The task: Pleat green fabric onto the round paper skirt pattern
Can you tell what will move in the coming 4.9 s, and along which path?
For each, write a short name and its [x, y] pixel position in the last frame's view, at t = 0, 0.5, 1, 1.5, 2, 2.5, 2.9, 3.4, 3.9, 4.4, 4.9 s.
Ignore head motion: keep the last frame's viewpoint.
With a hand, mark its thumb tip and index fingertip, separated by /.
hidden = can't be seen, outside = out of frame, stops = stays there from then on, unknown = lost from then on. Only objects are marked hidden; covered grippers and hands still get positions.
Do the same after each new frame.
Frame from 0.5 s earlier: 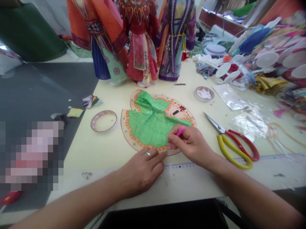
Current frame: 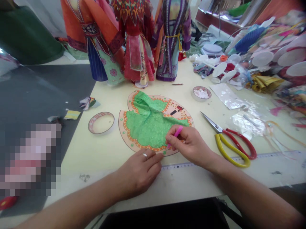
pink pen-shaped craft knife: [175, 135] [176, 135] [176, 135] [172, 140] [174, 138] [172, 140] [175, 138] [173, 141] [175, 139] [173, 142] [172, 141]
right hand: [167, 137]/[170, 144] [167, 136]/[170, 143] [168, 136]/[170, 143] [164, 143]/[167, 149] [166, 140]/[168, 146] [164, 142]/[167, 148] [167, 139]/[169, 145] [165, 144]/[168, 150] [167, 141]/[169, 147] [166, 144]/[168, 150] [165, 143]/[167, 149]

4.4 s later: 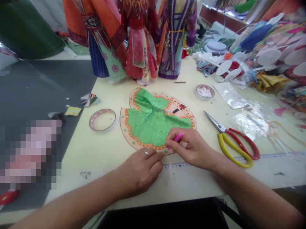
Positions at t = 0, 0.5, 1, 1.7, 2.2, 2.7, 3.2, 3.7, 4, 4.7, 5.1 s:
pink pen-shaped craft knife: [175, 141] [175, 140] [175, 139] [180, 137] [182, 133] [185, 131] [183, 133] [181, 136] [189, 140] [183, 139] [182, 143]
left hand: [158, 167]/[162, 166] [158, 168]/[159, 167] [159, 168]/[159, 166] [158, 167]/[159, 167] [157, 166]/[160, 164] [156, 150]/[158, 152] [155, 147]/[153, 147] [155, 144]/[153, 146] [154, 135]/[153, 141] [156, 136]/[156, 137] [154, 134]/[154, 134]
right hand: [168, 142]/[170, 148] [168, 142]/[170, 148] [168, 141]/[171, 148] [172, 137]/[175, 145] [173, 133]/[176, 141] [176, 131]/[175, 138] [175, 134]/[175, 141] [173, 138]/[173, 143] [181, 140]/[178, 149] [184, 143]/[177, 136] [185, 147]/[177, 143]

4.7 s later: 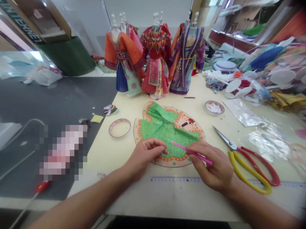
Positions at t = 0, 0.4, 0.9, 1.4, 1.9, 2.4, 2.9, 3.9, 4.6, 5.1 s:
pink pen-shaped craft knife: [192, 153] [191, 156] [188, 159] [187, 161] [187, 161] [187, 162] [187, 162] [188, 162] [196, 159] [194, 162]
left hand: [166, 147]/[166, 148] [165, 145]/[164, 145] [164, 145]/[164, 145] [164, 144]/[163, 145] [164, 144]/[163, 144] [163, 145]/[164, 145] [164, 145]/[164, 145] [164, 145]/[164, 145] [175, 171]/[172, 172] [176, 173]/[170, 175]
right hand: [192, 157]/[186, 149] [193, 160]/[186, 156] [192, 163]/[182, 161] [192, 166]/[181, 164] [192, 166]/[180, 164] [192, 166]/[180, 164] [193, 167]/[181, 165] [193, 167]/[181, 165] [197, 162]/[191, 161] [196, 165]/[191, 166]

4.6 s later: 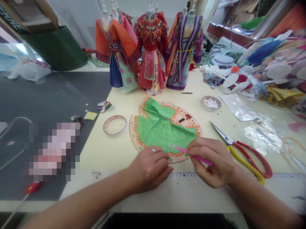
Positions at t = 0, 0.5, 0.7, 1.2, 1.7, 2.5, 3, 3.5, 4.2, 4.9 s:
pink pen-shaped craft knife: [192, 155] [190, 158] [190, 158] [188, 157] [188, 158] [188, 157] [191, 152] [195, 145] [197, 143] [229, 114]
left hand: [171, 167]/[169, 168] [172, 169]/[166, 171] [171, 168]/[166, 170] [172, 168]/[166, 169] [172, 167]/[167, 168] [174, 173]/[169, 167] [176, 174]/[169, 166] [173, 169]/[169, 166] [174, 172]/[172, 165] [166, 161]/[171, 154]
right hand: [194, 158]/[187, 157] [192, 161]/[188, 162] [192, 162]/[186, 162] [191, 161]/[186, 162] [192, 161]/[186, 161] [190, 159]/[186, 160] [190, 153]/[189, 155] [194, 148]/[192, 148] [196, 146]/[193, 144] [218, 126]/[222, 113]

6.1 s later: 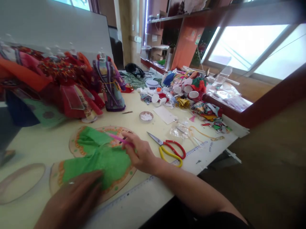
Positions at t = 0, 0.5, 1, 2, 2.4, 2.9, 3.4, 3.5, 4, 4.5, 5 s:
pink pen-shaped craft knife: [121, 140] [121, 147] [165, 156] [179, 140] [172, 139] [121, 140] [115, 153] [113, 155] [112, 163] [111, 165] [107, 172]
green fabric skirt with round patterned border: [98, 160] [98, 160] [98, 160] [98, 160] [98, 160] [99, 156] [85, 156] [85, 155] [88, 154] stops
left hand: [98, 190]/[100, 176] [103, 195]/[104, 180] [95, 189]/[97, 178] [104, 192]/[105, 186] [100, 179]/[102, 169] [88, 163]/[92, 151] [98, 170]/[103, 166] [103, 171]/[108, 167] [103, 173]/[107, 177] [101, 178]/[101, 185] [91, 175]/[92, 181]
right hand: [128, 146]/[122, 136] [129, 152]/[122, 150] [163, 156]/[160, 156] [174, 139]/[179, 144] [164, 142]/[163, 144] [120, 145]/[123, 147] [107, 161]/[114, 163] [104, 164]/[112, 167] [105, 168]/[116, 172] [106, 171]/[113, 176] [97, 182]/[108, 184]

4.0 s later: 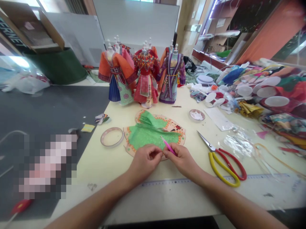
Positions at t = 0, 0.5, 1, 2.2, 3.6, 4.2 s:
pink pen-shaped craft knife: [169, 148] [167, 150] [171, 154] [176, 145] [172, 148] [169, 144]
left hand: [161, 153]/[163, 157] [160, 156]/[159, 162] [154, 151]/[153, 155] [153, 146]/[153, 149] [156, 151]/[159, 152] [156, 145]/[155, 149]
right hand: [164, 150]/[172, 157] [163, 153]/[169, 159] [164, 159]/[170, 164] [168, 151]/[163, 150] [165, 154]/[158, 151] [171, 146]/[169, 147]

